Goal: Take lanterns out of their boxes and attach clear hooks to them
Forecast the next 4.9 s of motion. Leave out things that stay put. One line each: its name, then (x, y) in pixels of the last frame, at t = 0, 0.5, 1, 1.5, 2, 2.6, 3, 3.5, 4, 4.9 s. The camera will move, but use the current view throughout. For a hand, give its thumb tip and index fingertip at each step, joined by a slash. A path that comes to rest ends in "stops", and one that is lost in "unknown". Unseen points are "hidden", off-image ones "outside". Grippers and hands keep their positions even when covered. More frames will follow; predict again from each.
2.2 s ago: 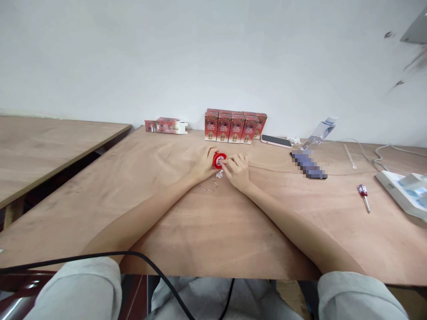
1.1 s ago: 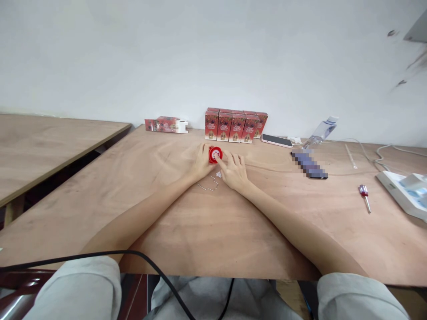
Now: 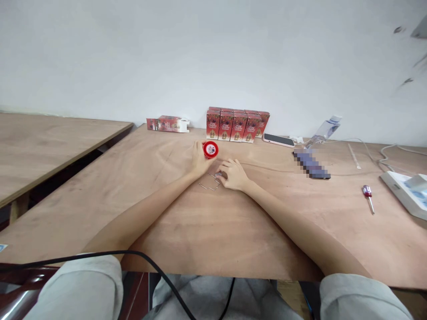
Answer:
small red lantern: (210, 149) (215, 153) (217, 156) (218, 157) stops
small white battery cover: (220, 174) (219, 164) (220, 161) (224, 162) (223, 159) (222, 160) stops
left hand: (215, 155)/(209, 142) (219, 158)/(215, 147) (220, 162)/(219, 151) (225, 164)/(220, 151) (224, 163)/(219, 151) (224, 165)/(223, 153) (224, 164)/(223, 153) (225, 166)/(223, 154) stops
right hand: (217, 176)/(218, 175) (219, 169)/(217, 170) (220, 168)/(217, 165) (223, 162)/(227, 156) (225, 160)/(226, 161) (225, 163)/(219, 162) (227, 161)/(223, 160) (228, 162)/(221, 162) (227, 162)/(222, 164) (224, 162)/(223, 162)

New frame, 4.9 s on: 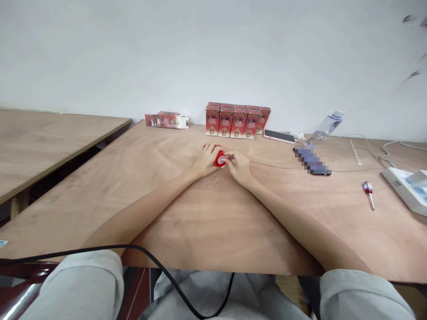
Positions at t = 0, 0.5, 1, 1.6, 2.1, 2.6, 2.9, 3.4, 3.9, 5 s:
small white battery cover: (221, 159) (222, 160) (215, 151) (219, 153) (221, 156) stops
left hand: (224, 163)/(224, 153) (224, 162)/(226, 155) (220, 155)/(214, 144) (224, 159)/(220, 145) (222, 161)/(223, 150) (218, 161)/(223, 150) (221, 160)/(223, 149) (222, 160)/(223, 149) stops

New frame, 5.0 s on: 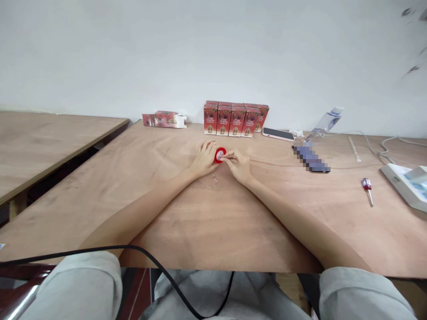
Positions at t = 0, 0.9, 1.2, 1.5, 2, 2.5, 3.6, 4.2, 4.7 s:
small red lantern: (216, 152) (217, 152) (198, 140) (195, 139) (200, 143) (202, 144) (208, 148) stops
clear plastic hook: (209, 180) (209, 180) hidden hidden hidden (220, 153) (225, 156) stops
small white battery cover: (220, 156) (218, 153) (194, 138) hidden hidden hidden hidden hidden hidden
left hand: (222, 161)/(222, 150) (222, 159)/(221, 145) (206, 142)/(194, 135) (194, 139)/(184, 138) (197, 139)/(192, 139) (201, 141)/(196, 139) (206, 142)/(205, 143) stops
right hand: (222, 159)/(225, 158) (218, 163)/(221, 164) (207, 187)/(211, 187) (208, 189)/(205, 187) (210, 188)/(210, 189) (225, 159)/(226, 158) (230, 150)/(232, 153) (230, 152)/(232, 153) (228, 154)/(229, 156)

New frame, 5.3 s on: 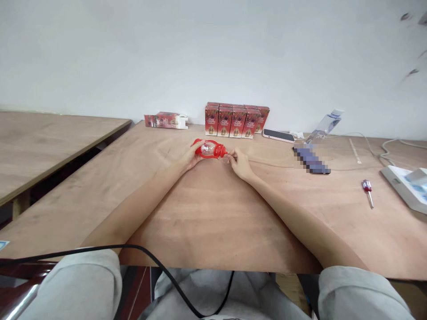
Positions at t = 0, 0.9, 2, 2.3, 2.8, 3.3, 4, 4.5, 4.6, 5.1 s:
small red lantern: (209, 148) (215, 152) (222, 150) stops
red cardboard box with white flaps: (167, 121) (167, 121) (167, 121) (167, 121) (167, 121) (167, 121) (161, 119) (190, 157) stops
left hand: (205, 141)/(205, 141) (214, 148)/(209, 145) (215, 145)/(216, 147) (219, 151)/(218, 150) (208, 153)/(210, 148) (194, 131)/(190, 126) (176, 123)/(161, 110) (189, 167)/(195, 165) (195, 171)/(201, 168) (193, 169)/(193, 166)
right hand: (229, 156)/(231, 158) (237, 149)/(239, 150) (220, 158)/(219, 156) (227, 153)/(229, 147) (235, 154)/(235, 149) (204, 196)/(196, 197) (212, 180)/(200, 179) (205, 178)/(196, 168) (205, 177)/(200, 169) (207, 175)/(204, 172)

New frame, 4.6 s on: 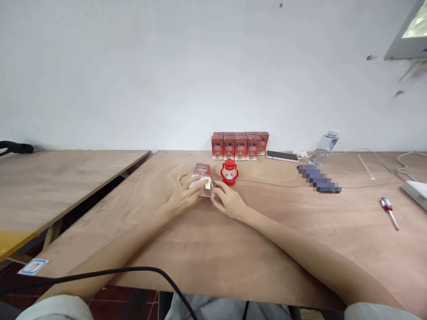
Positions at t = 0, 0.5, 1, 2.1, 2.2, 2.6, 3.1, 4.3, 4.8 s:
left hand: (205, 194)/(210, 190) (203, 192)/(203, 189) (201, 198)/(203, 191) (202, 197)/(208, 192) (204, 196)/(205, 193) (210, 201)/(206, 192) (202, 199)/(209, 191) (205, 195)/(206, 193) (206, 196)/(207, 191)
right hand: (214, 199)/(209, 192) (216, 197)/(213, 194) (220, 195)/(214, 190) (217, 195)/(214, 195) (218, 196)/(212, 195) (219, 196)/(211, 193) (218, 197)/(215, 196) (215, 204)/(211, 204) (213, 201)/(216, 197)

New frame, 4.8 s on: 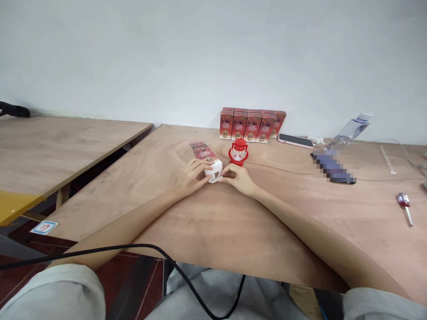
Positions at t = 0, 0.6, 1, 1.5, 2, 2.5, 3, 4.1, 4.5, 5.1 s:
left hand: (212, 175)/(213, 170) (213, 179)/(216, 173) (213, 179)/(215, 175) (213, 175)/(215, 173) (213, 174)/(216, 172) (213, 174)/(216, 170) (211, 175)/(216, 170) (208, 177)/(215, 170) (207, 177)/(215, 170) (209, 178)/(219, 164)
right hand: (218, 180)/(222, 177) (220, 177)/(223, 178) (219, 176)/(223, 177) (218, 177)/(221, 177) (218, 173)/(222, 175) (217, 173)/(223, 173) (217, 174)/(224, 173) (218, 173)/(224, 171) (218, 172)/(225, 170) (223, 167)/(226, 166)

